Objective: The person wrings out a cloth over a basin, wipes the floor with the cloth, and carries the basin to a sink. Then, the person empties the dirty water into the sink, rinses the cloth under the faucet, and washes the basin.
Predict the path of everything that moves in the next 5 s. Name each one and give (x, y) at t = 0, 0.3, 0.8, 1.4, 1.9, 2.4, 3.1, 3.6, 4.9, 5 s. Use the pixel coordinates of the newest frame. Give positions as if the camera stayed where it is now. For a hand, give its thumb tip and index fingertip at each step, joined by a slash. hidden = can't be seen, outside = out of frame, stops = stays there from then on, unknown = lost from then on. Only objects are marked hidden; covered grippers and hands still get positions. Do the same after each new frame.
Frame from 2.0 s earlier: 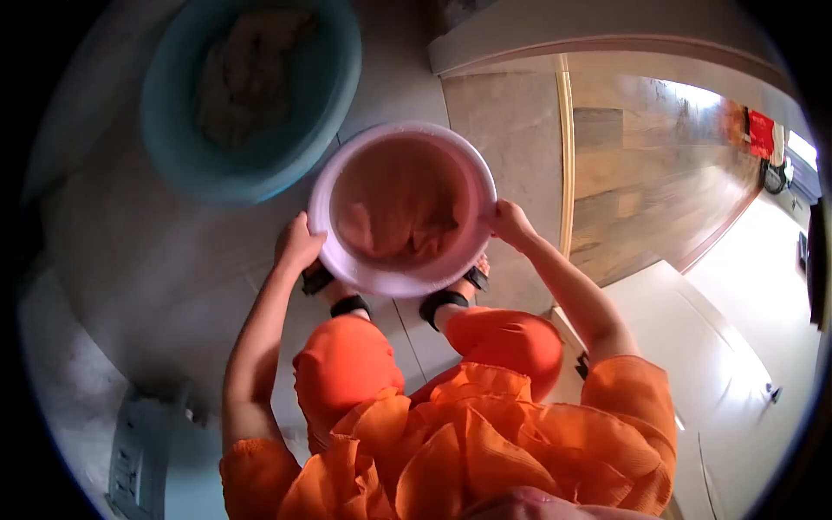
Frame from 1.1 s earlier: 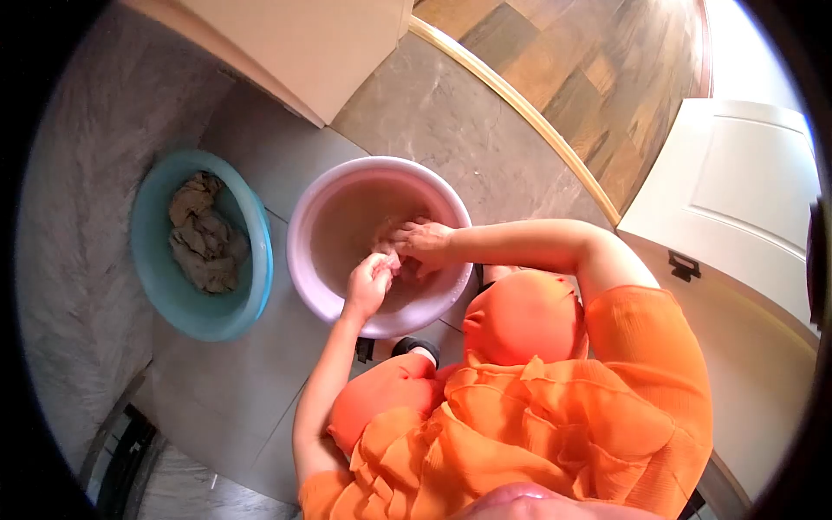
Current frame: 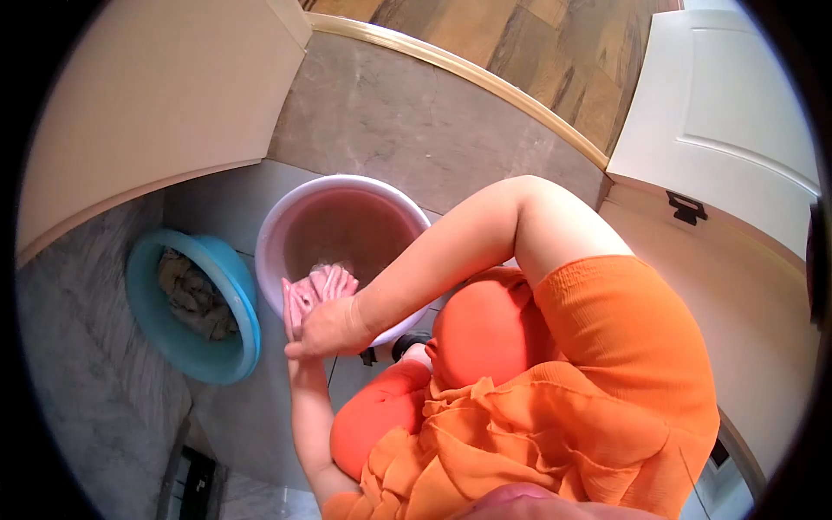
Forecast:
pink cleaning cloth: (320, 289) (310, 304) (317, 281) (327, 298) (328, 268) (322, 288) (316, 304) (316, 292) (306, 285) (308, 274)
left hand: (288, 299)/(317, 277) (287, 306)/(299, 284) (343, 280)/(330, 265) (326, 308)/(339, 280) (342, 266)/(317, 257) (314, 301)/(326, 271) (310, 330)/(332, 293) (340, 276)/(334, 276) (320, 299)/(286, 272) (314, 277)/(292, 254)
right hand: (330, 349)/(308, 346) (298, 302)/(285, 284) (298, 273)/(303, 268) (316, 304)/(305, 287) (317, 254)/(322, 259) (265, 270)/(277, 278) (253, 304)/(265, 313) (274, 276)/(281, 277) (273, 267)/(275, 275) (292, 256)/(285, 248)

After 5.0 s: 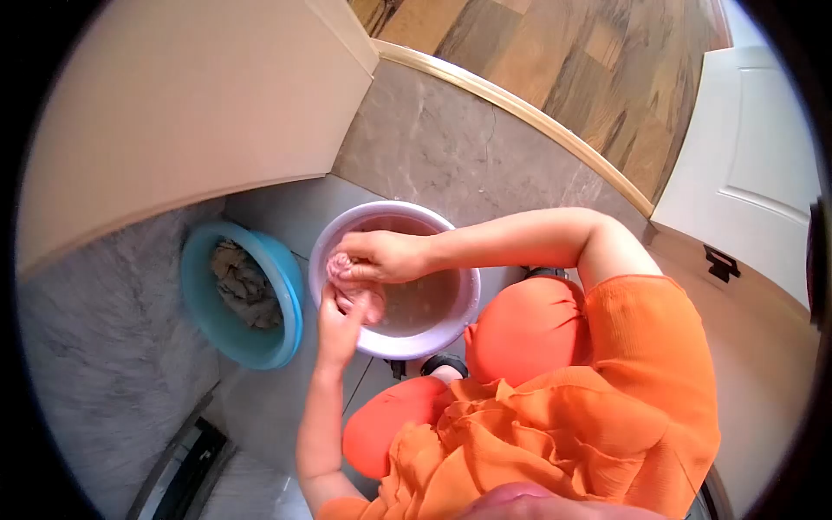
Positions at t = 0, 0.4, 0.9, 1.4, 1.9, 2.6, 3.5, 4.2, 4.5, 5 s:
pink cleaning cloth: (356, 286) (488, 156) (632, 210) (632, 227) (618, 228) (611, 216) (584, 166) (612, 150) (609, 173) (614, 177)
left hand: (360, 290)/(344, 266) (459, 188)/(458, 191) (483, 198)/(479, 193) (476, 193)/(472, 189) (469, 229)/(467, 218) (476, 231)/(475, 215) (472, 241)/(470, 224) (460, 237)/(459, 219) (460, 248)/(460, 233) (454, 230)/(454, 215)
right hand: (344, 270)/(338, 261) (501, 120)/(483, 124) (610, 179)/(613, 179) (630, 194)/(633, 198) (639, 200)/(640, 206) (630, 193)/(624, 204) (545, 138)/(545, 132) (567, 146)/(566, 139) (572, 153)/(571, 145) (583, 159)/(584, 156)

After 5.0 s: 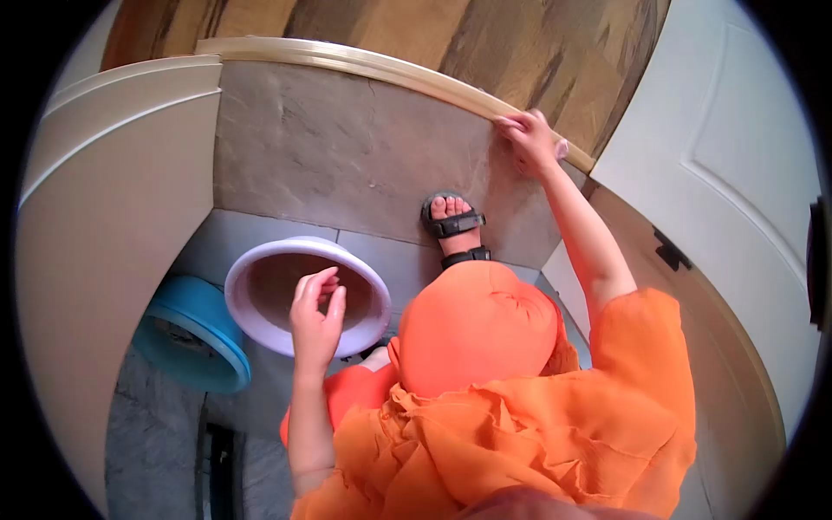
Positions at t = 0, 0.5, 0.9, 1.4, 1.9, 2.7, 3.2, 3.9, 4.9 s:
pink cleaning cloth: (543, 146) (533, 140) (539, 142) (553, 151) (474, 100) (295, 22) (296, 23) (286, 70) (262, 167)
left hand: (338, 289)/(334, 270) (339, 297)/(334, 277) (342, 297)/(335, 276) (329, 294)/(320, 273) (345, 301)/(333, 279) (332, 318)/(317, 299) (341, 327)/(327, 310) (340, 344)/(326, 332) (346, 355)/(330, 342)
right hand: (502, 125)/(503, 118) (488, 113)/(494, 112) (507, 123)/(512, 124) (508, 113)/(513, 115) (398, 82)/(401, 75) (240, 55)/(232, 54) (238, 54)/(240, 46) (250, 109)/(237, 106) (248, 193)/(227, 204)

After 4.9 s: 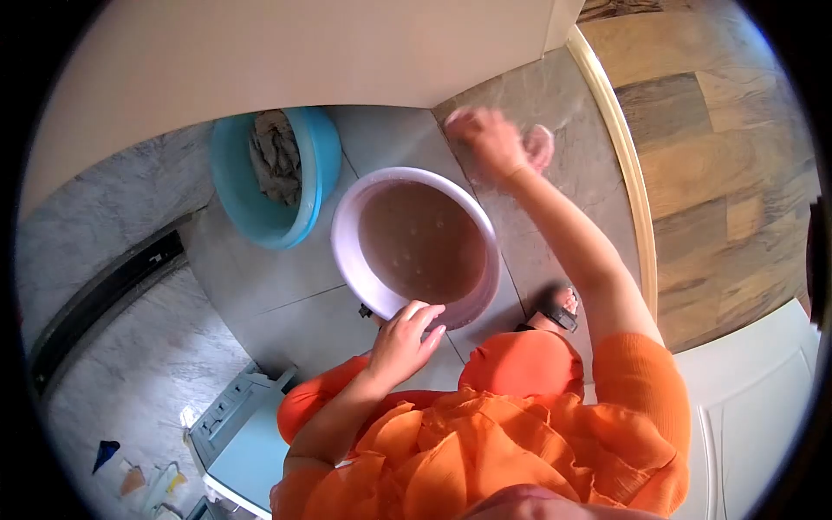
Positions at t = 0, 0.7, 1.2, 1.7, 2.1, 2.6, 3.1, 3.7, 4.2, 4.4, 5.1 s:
lilac plastic basin: (416, 248) (416, 248) (416, 248) (416, 248) (416, 248) (416, 248) (416, 248) (404, 253) (417, 248) (411, 249) (435, 242)
pink cleaning cloth: (529, 147) (537, 142) (514, 147) (525, 149) (610, 168) (584, 159) (567, 246) (505, 266) stops
blue basin holding beige rags: (274, 169) (274, 169) (274, 169) (274, 169) (274, 169) (274, 169) (274, 169) (274, 169) (266, 180) (255, 193) (221, 232)
left hand: (441, 328)/(441, 308) (438, 332)/(437, 311) (438, 338)/(437, 316) (440, 334)/(439, 312) (447, 323)/(446, 300) (454, 323)/(456, 302) (290, 303)/(283, 283) (283, 251)/(300, 240) (230, 238)/(239, 228) (215, 246)/(225, 236) (234, 291)/(241, 285)
right hand: (476, 139)/(454, 125) (495, 102)/(491, 88) (458, 125)/(459, 109) (478, 126)/(476, 110) (568, 145)/(549, 131) (533, 120)/(518, 100) (535, 262)/(516, 253) (436, 209)/(440, 178) (452, 205)/(448, 169) (448, 218)/(441, 175) (477, 256)/(496, 250)

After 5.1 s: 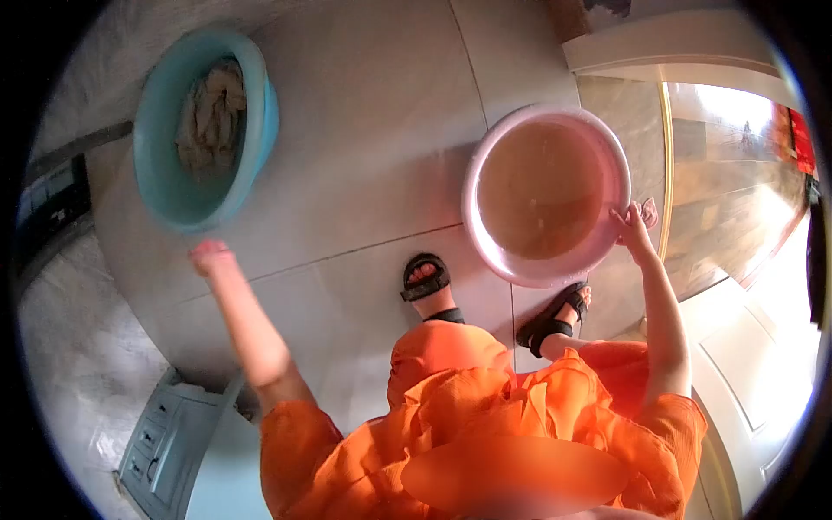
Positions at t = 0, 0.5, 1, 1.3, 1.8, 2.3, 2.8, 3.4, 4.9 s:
lilac plastic basin: (546, 195) (533, 193) (443, 155) (417, 125) (413, 132) stops
pink cleaning cloth: (645, 214) (645, 214) (645, 214) (645, 214) (640, 214) (582, 229) (625, 331) (650, 362) (678, 267)
left hand: (189, 249)/(200, 242) (462, 197)/(448, 197) (344, 171)/(336, 164) (323, 150)/(312, 139) (322, 164)/(299, 161) (521, 190)/(527, 164) (532, 250)/(531, 235) (588, 302)/(591, 296) (525, 298)/(524, 290)
right hand: (612, 208)/(616, 207) (606, 212)/(617, 214) (529, 161)/(536, 155) (499, 114)/(507, 103) (621, 233)/(617, 215) (555, 245)/(550, 224) (600, 320)/(616, 333) (635, 350)/(646, 345) (663, 255)/(667, 250)

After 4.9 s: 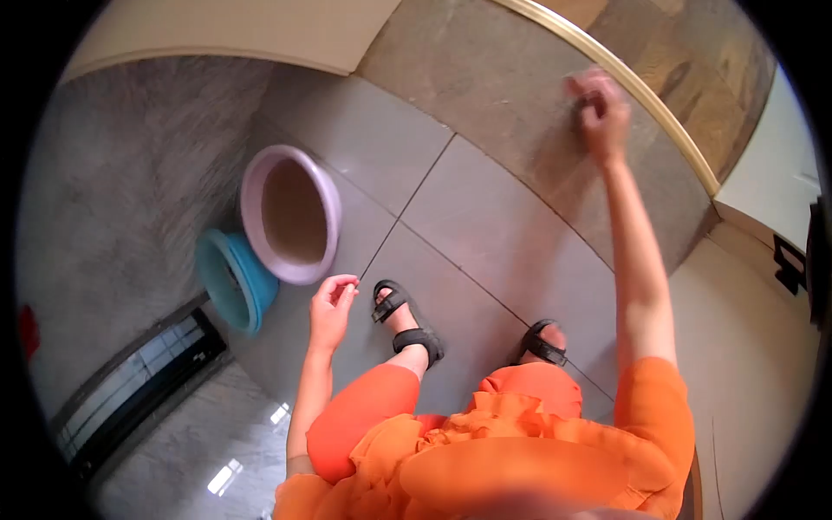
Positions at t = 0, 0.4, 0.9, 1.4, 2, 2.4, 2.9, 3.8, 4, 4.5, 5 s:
pink cleaning cloth: (591, 91) (393, 192) (349, 261) (437, 258) (313, 295) (291, 332) (369, 327) (329, 343) (355, 349) (342, 321) (357, 314)
left hand: (352, 286)/(355, 279) (332, 349)/(336, 342) (343, 344)/(347, 337) (317, 331)/(321, 324) (354, 293)/(343, 280) (306, 322)/(296, 324) (409, 341)/(400, 326) (344, 339)/(354, 333) (364, 356)/(371, 352) (349, 345)/(350, 337) (353, 345)/(354, 338)
right hand: (591, 99)/(579, 88) (407, 193)/(392, 189) (381, 258)/(360, 258) (459, 261)/(450, 243) (365, 300)/(356, 278) (391, 313)/(384, 297) (398, 315)/(392, 299) (351, 350)/(338, 332) (375, 362)/(366, 349) (376, 319)/(357, 310) (387, 306)/(368, 296)

